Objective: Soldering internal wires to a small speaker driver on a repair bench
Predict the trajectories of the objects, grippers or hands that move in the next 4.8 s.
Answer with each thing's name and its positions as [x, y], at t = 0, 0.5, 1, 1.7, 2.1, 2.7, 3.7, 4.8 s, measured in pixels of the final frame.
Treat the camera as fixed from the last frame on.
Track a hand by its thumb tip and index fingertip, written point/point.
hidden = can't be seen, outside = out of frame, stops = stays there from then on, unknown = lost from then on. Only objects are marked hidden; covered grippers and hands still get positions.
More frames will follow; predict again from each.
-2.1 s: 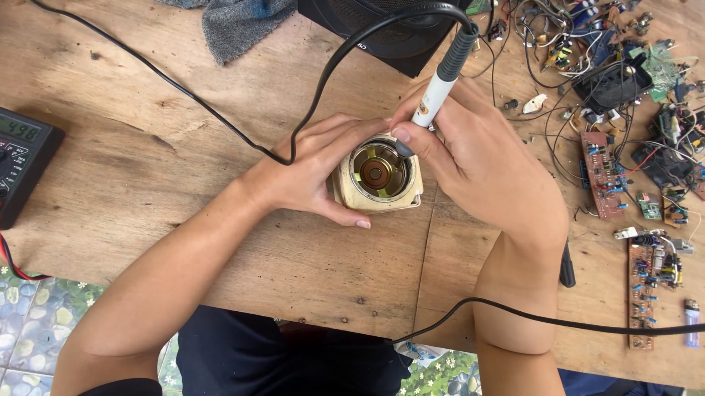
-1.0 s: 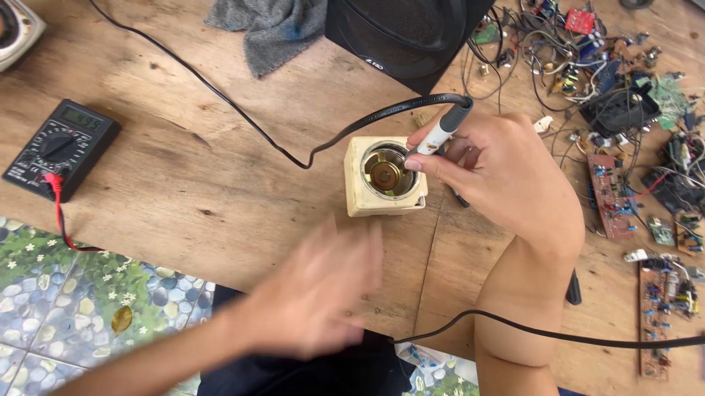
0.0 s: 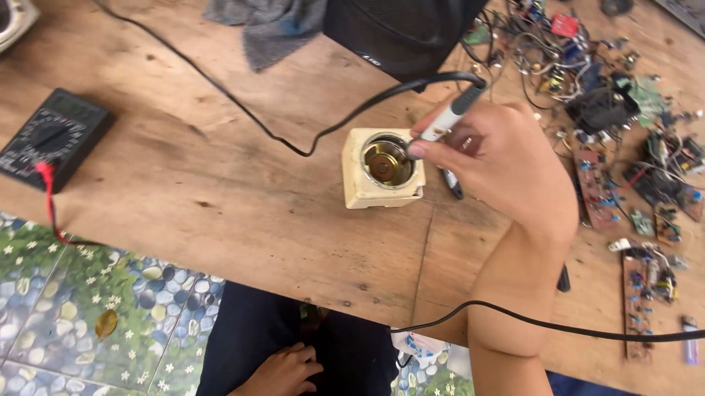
white and grey soldering iron: [444, 121] [459, 114] [466, 123] [472, 119] [470, 117] [472, 118] [475, 120] [459, 116]
left hand: [312, 391]/[321, 371] [318, 388]/[320, 378] [316, 374]/[321, 391] [322, 390]/[315, 390] outside/[317, 386] [296, 392]/[314, 380] [310, 381]/[310, 381] [376, 259]/[383, 200]
right hand: [414, 146]/[415, 138] [421, 140]/[427, 131] [430, 145]/[435, 134] [431, 146]/[442, 139] [427, 140]/[439, 141] [426, 142]/[439, 138] [431, 140]/[459, 166] [423, 139]/[429, 132]

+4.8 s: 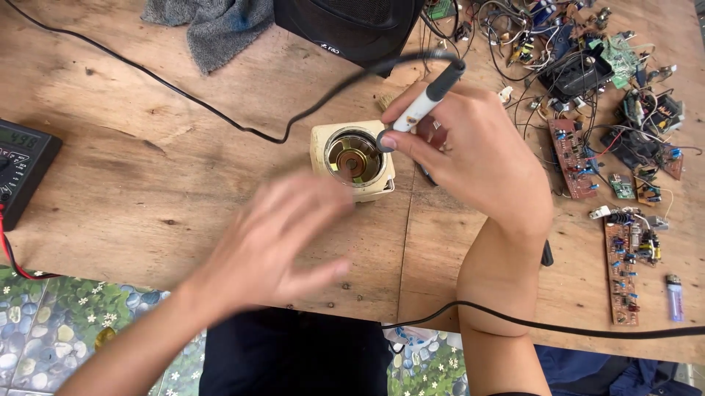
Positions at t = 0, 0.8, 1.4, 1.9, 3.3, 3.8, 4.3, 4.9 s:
white and grey soldering iron: [418, 109] [404, 97] [438, 43] [419, 58] [405, 72] [396, 77] [389, 78] [385, 77]
left hand: [346, 267]/[350, 203] [373, 190]/[373, 97] [367, 191]/[368, 102] [367, 191]/[368, 104] [369, 189]/[369, 107] [369, 188]/[370, 107] [369, 190]/[374, 112] [368, 187]/[367, 114]
right hand: [383, 136]/[389, 128] [384, 120]/[379, 114] [407, 65]/[414, 66] [386, 80]/[393, 79] [375, 93]/[390, 91] [369, 99]/[383, 93] [360, 102]/[383, 92] [368, 98]/[403, 93]

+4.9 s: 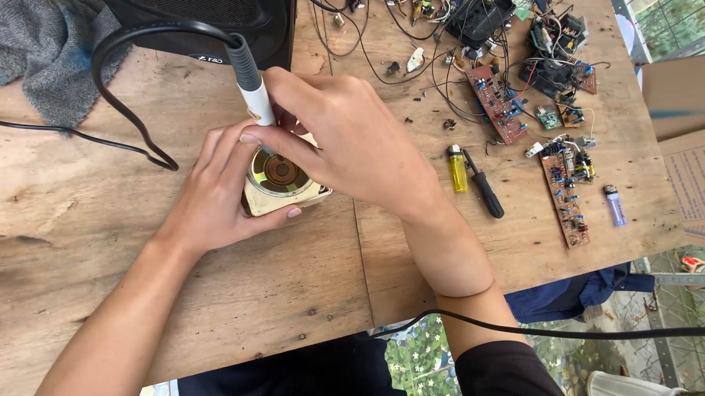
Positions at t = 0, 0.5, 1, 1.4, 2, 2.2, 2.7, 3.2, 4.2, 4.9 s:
white and grey soldering iron: [257, 101] [259, 99] [259, 97] [258, 100] [266, 99] [262, 102] [256, 106] [255, 108] [239, 142] [259, 152]
left hand: [299, 208]/[269, 131] [299, 207]/[269, 130] [298, 208]/[268, 127] [297, 210]/[267, 131] [296, 211]/[268, 126] [297, 209]/[269, 128] [297, 208]/[269, 132] [295, 211]/[267, 140] [272, 200]/[228, 156] [291, 213]/[268, 168]
right hand: [245, 134]/[286, 112] [246, 127]/[288, 112] [244, 129]/[289, 110] [247, 132]/[275, 114] [248, 129]/[290, 112] [243, 133]/[283, 114] [241, 136]/[274, 112] [250, 134]/[272, 112] [231, 165]/[225, 116] [253, 175]/[268, 138]

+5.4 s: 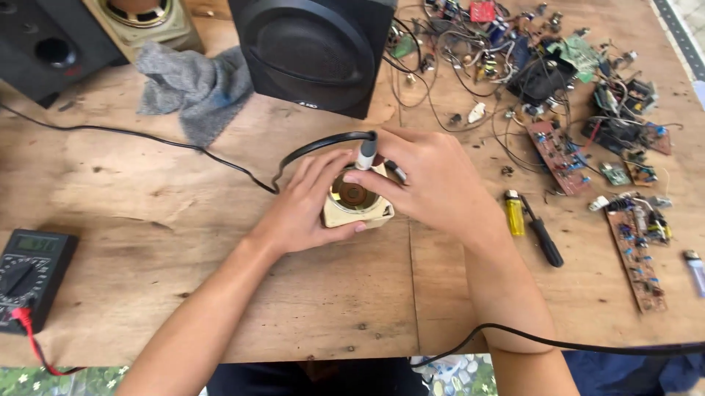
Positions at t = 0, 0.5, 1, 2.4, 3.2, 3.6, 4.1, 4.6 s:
white and grey soldering iron: [366, 157] [366, 153] [371, 155] [345, 162] [342, 168] [341, 170] [341, 173] [341, 176]
left hand: [364, 226]/[354, 156] [361, 230]/[352, 156] [360, 232]/[352, 159] [360, 230]/[347, 172] [355, 210]/[352, 185] [356, 215]/[353, 186] [361, 222]/[354, 186] [362, 223]/[353, 188]
right hand: [347, 173]/[382, 166] [356, 170]/[373, 159] [359, 174]/[370, 160] [346, 180]/[351, 167] [345, 184]/[347, 171] [343, 187]/[348, 174] [342, 188]/[343, 175] [338, 189]/[340, 177]

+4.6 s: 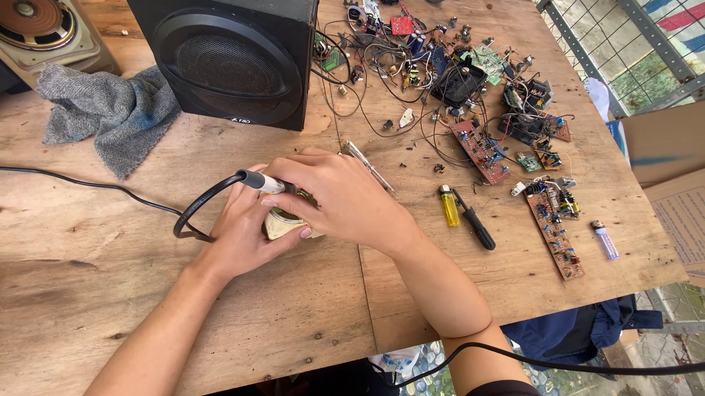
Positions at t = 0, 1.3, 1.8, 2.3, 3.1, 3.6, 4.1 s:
white and grey soldering iron: [270, 185] [313, 137] [315, 129] [310, 133] [299, 141] [294, 148] [292, 149]
left hand: [306, 231]/[292, 197] [308, 230]/[290, 172] stops
right hand: [267, 198]/[270, 186] [293, 164]/[298, 157] [292, 157]/[308, 156] [285, 157]/[312, 160] [276, 163]/[294, 162] [269, 174]/[284, 169] [272, 178]/[291, 172]

